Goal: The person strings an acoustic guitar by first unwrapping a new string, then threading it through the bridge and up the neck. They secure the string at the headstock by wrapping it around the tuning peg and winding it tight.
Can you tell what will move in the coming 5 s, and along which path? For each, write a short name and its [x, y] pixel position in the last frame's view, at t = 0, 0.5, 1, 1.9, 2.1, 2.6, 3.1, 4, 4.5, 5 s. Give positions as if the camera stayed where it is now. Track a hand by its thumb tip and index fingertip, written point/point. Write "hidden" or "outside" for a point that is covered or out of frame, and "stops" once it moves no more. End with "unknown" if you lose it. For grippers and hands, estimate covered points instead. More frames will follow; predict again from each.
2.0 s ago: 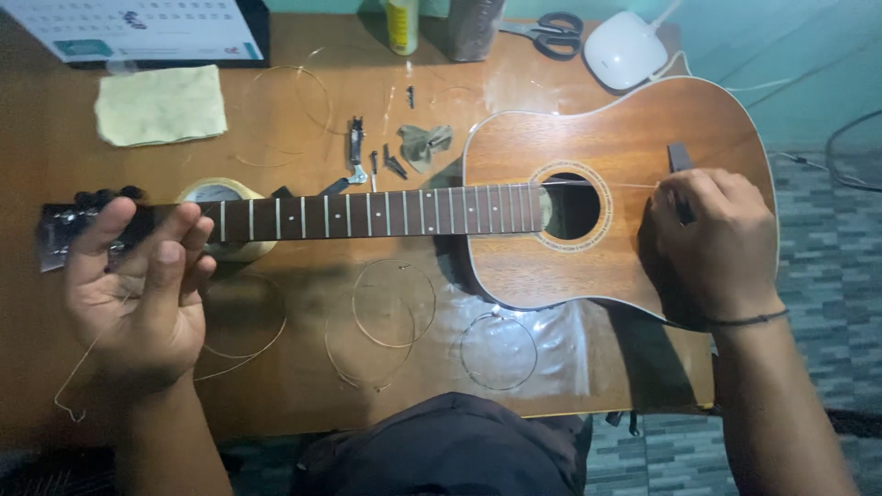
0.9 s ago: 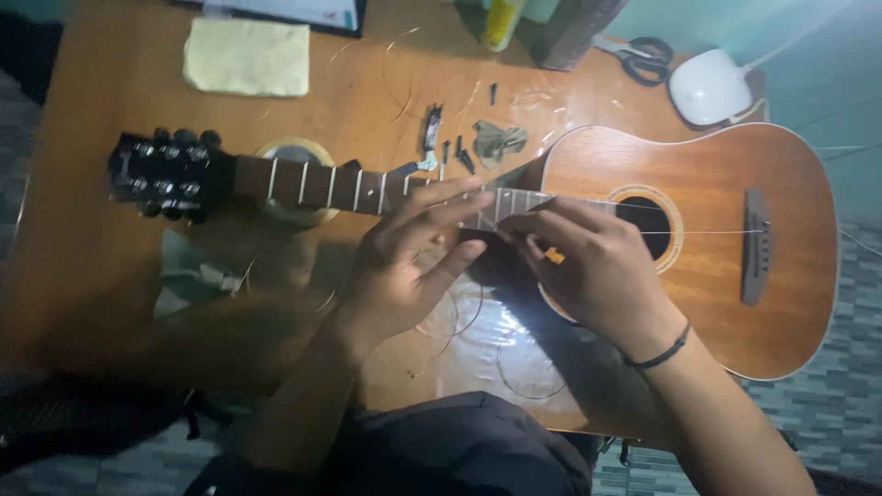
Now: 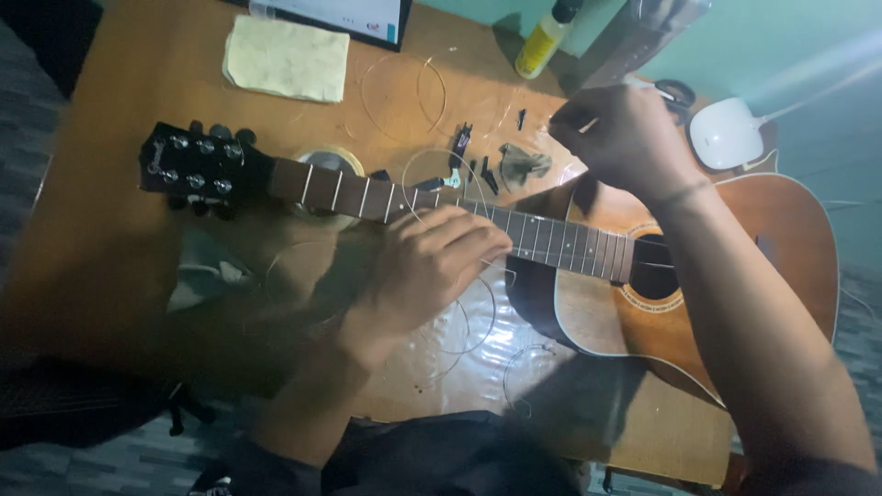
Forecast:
thin steel guitar string: [475, 214] [471, 196] [492, 227] [543, 232] [540, 227] [547, 236] [531, 239] [474, 215] [480, 214] [528, 242]
black bridge pin: [521, 118] [524, 100] [627, 165] [785, 278] [780, 276] [764, 275] stops
small crumpled grey-green cloth: [522, 165] [522, 165] [522, 165] [522, 165] [522, 165] [522, 165] [522, 165] [522, 165] [558, 132] [782, 288]
left hand: [503, 254]/[508, 240] [501, 252]/[500, 239] [507, 255]/[498, 243] [521, 235]/[506, 227] [520, 229]/[507, 222] [534, 235]/[519, 239] [519, 245]/[510, 244] [506, 251]/[499, 247] [499, 242]/[495, 243] [517, 247]/[502, 246]
right hand: [561, 128]/[560, 129] [526, 112]/[525, 102] [643, 135]/[650, 131] [803, 272]/[821, 276] [798, 271]/[813, 274] [777, 280]/[794, 280] [797, 271]/[800, 278] [581, 162]/[593, 149] [565, 147]/[564, 146] [797, 275]/[815, 261]

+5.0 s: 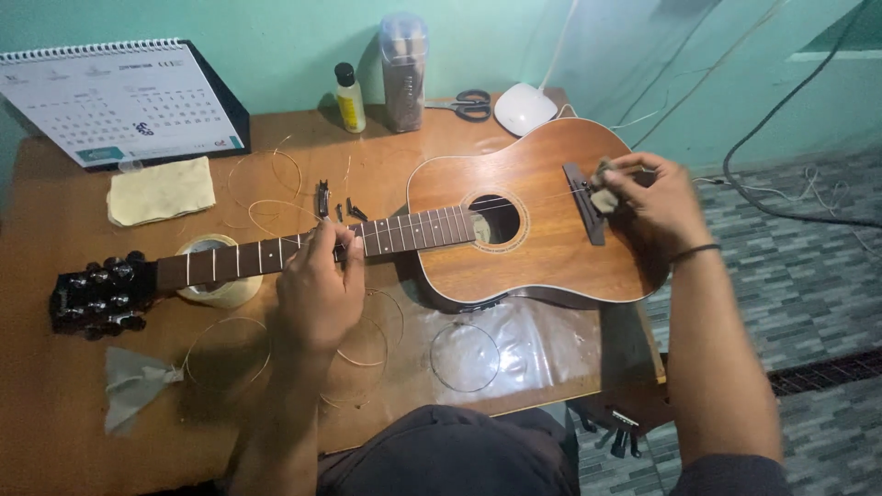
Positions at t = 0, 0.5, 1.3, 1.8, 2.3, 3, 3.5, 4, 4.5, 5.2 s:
thin steel guitar string: [365, 234] [364, 238] [365, 240] [365, 240] [364, 241] [269, 255] [156, 248] [24, 266] [51, 271] [53, 272]
small crumpled grey-green cloth: [604, 193] [597, 203] [589, 198] [626, 176] [609, 191] [352, 198] stops
left hand: [356, 241]/[349, 246] [354, 244]/[351, 247] [358, 248]/[352, 252] [357, 247]/[353, 251] [357, 248]/[353, 252] [251, 284]/[248, 292] [24, 284]/[60, 261] [7, 277]/outside [25, 281]/outside [2, 270]/[36, 267]
right hand: [605, 178]/[612, 164] [591, 189]/[592, 186] [584, 197]/[595, 193] [633, 169]/[621, 152] [589, 191]/[592, 184] [357, 172]/[354, 166] [199, 231]/[246, 256] [35, 266]/[62, 278] [73, 268]/[76, 267] [68, 270]/[79, 270]

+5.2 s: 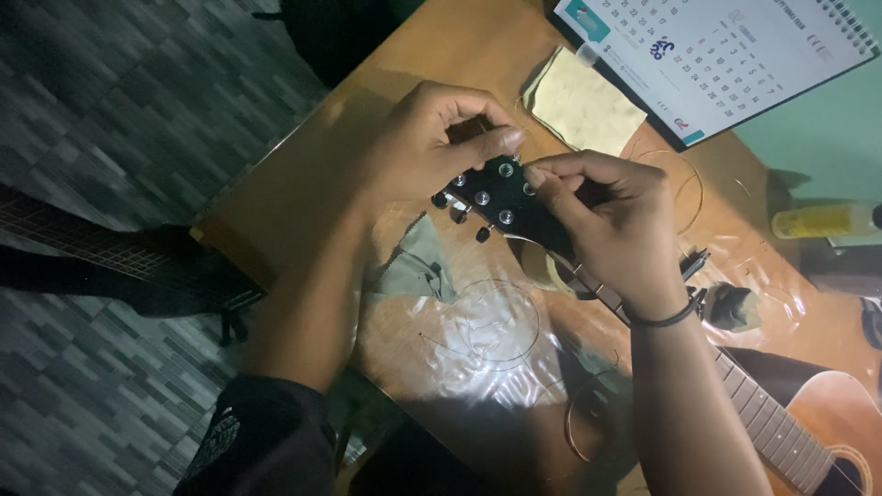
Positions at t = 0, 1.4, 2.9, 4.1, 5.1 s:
left hand: [519, 141]/[519, 146] [522, 178]/[507, 165] [501, 164]/[503, 162] stops

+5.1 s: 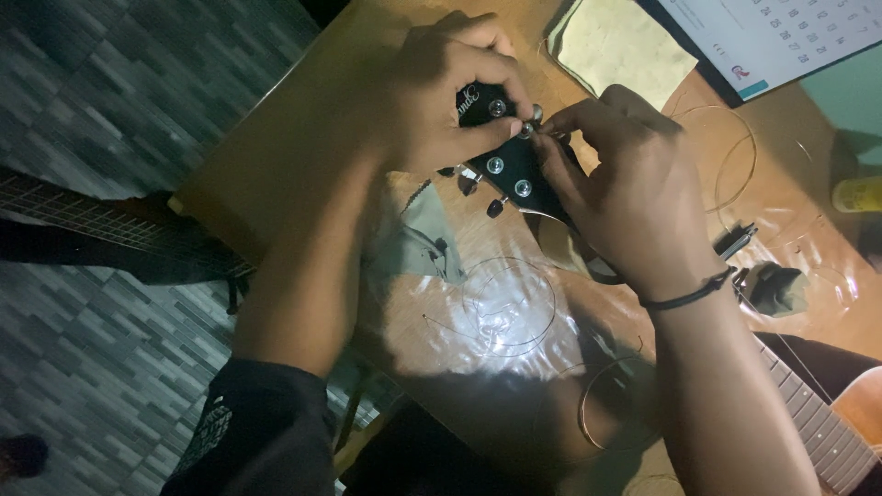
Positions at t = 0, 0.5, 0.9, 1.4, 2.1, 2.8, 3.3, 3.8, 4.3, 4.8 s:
thin steel guitar string: [537, 132] [532, 141] [542, 150] [569, 163] [601, 195] [592, 190] [585, 183] [594, 196] stops
left hand: [521, 122]/[523, 114] [529, 110]/[515, 108] [523, 79]/[520, 90] [540, 111]/[537, 95] [524, 116]/[546, 89] [529, 120]/[536, 67] [525, 109]/[522, 67] [524, 103]/[502, 84] [523, 105]/[494, 78] [520, 100]/[493, 83]
right hand: [543, 140]/[553, 136] [529, 157]/[550, 138] [571, 180]/[566, 162] [586, 175]/[611, 180] [634, 221]/[660, 217] [630, 242]/[638, 229] [623, 247]/[622, 230] [556, 98]/[542, 108] [524, 105]/[532, 119] [538, 110]/[531, 121]

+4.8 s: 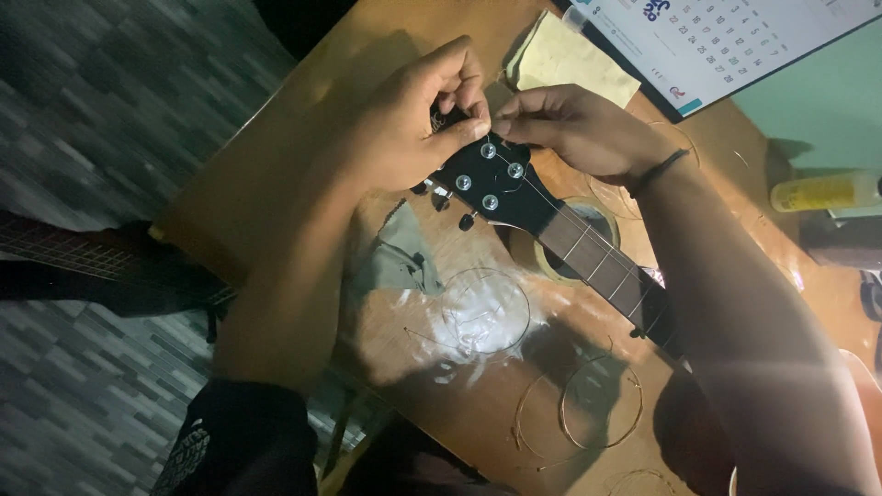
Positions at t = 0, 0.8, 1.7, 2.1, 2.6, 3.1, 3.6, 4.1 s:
thin steel guitar string: [551, 204] [552, 204] [551, 203] [551, 202] [553, 202] [554, 201] [498, 154] [496, 154]
left hand: [481, 122]/[455, 109] [482, 126]/[455, 108] [481, 123]/[453, 104] [482, 123]/[455, 105] [485, 123]/[457, 107] [481, 124]/[457, 103] [488, 119]/[460, 104] [491, 114]/[488, 102]
right hand: [500, 130]/[495, 140] [497, 139]/[488, 129] [529, 96]/[501, 145] [517, 82]/[489, 134] [490, 117]/[503, 145] [499, 132]/[487, 128] [512, 156]/[508, 154] [506, 156]/[512, 161]

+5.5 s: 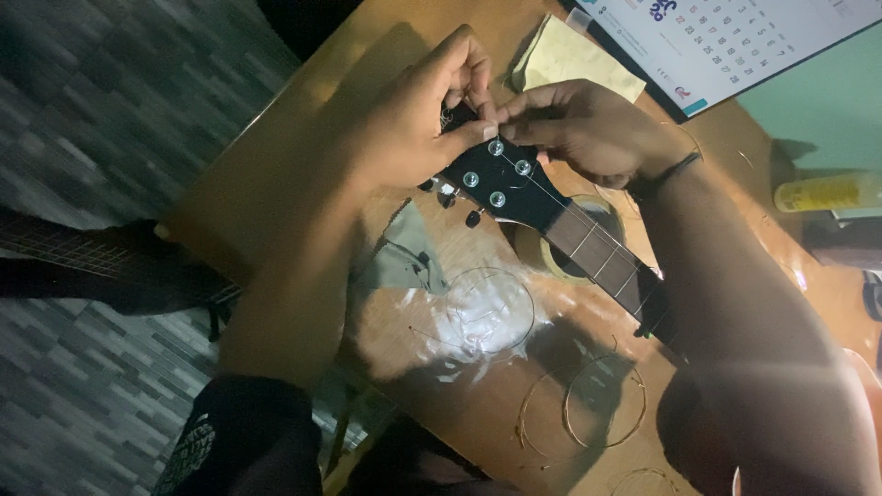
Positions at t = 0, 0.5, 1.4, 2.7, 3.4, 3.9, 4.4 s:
right hand: [504, 134]/[492, 136] [507, 111]/[522, 156] [501, 118]/[528, 148] [504, 119]/[516, 148] [531, 130]/[514, 157] [502, 118]/[523, 151] [507, 125]/[504, 128]

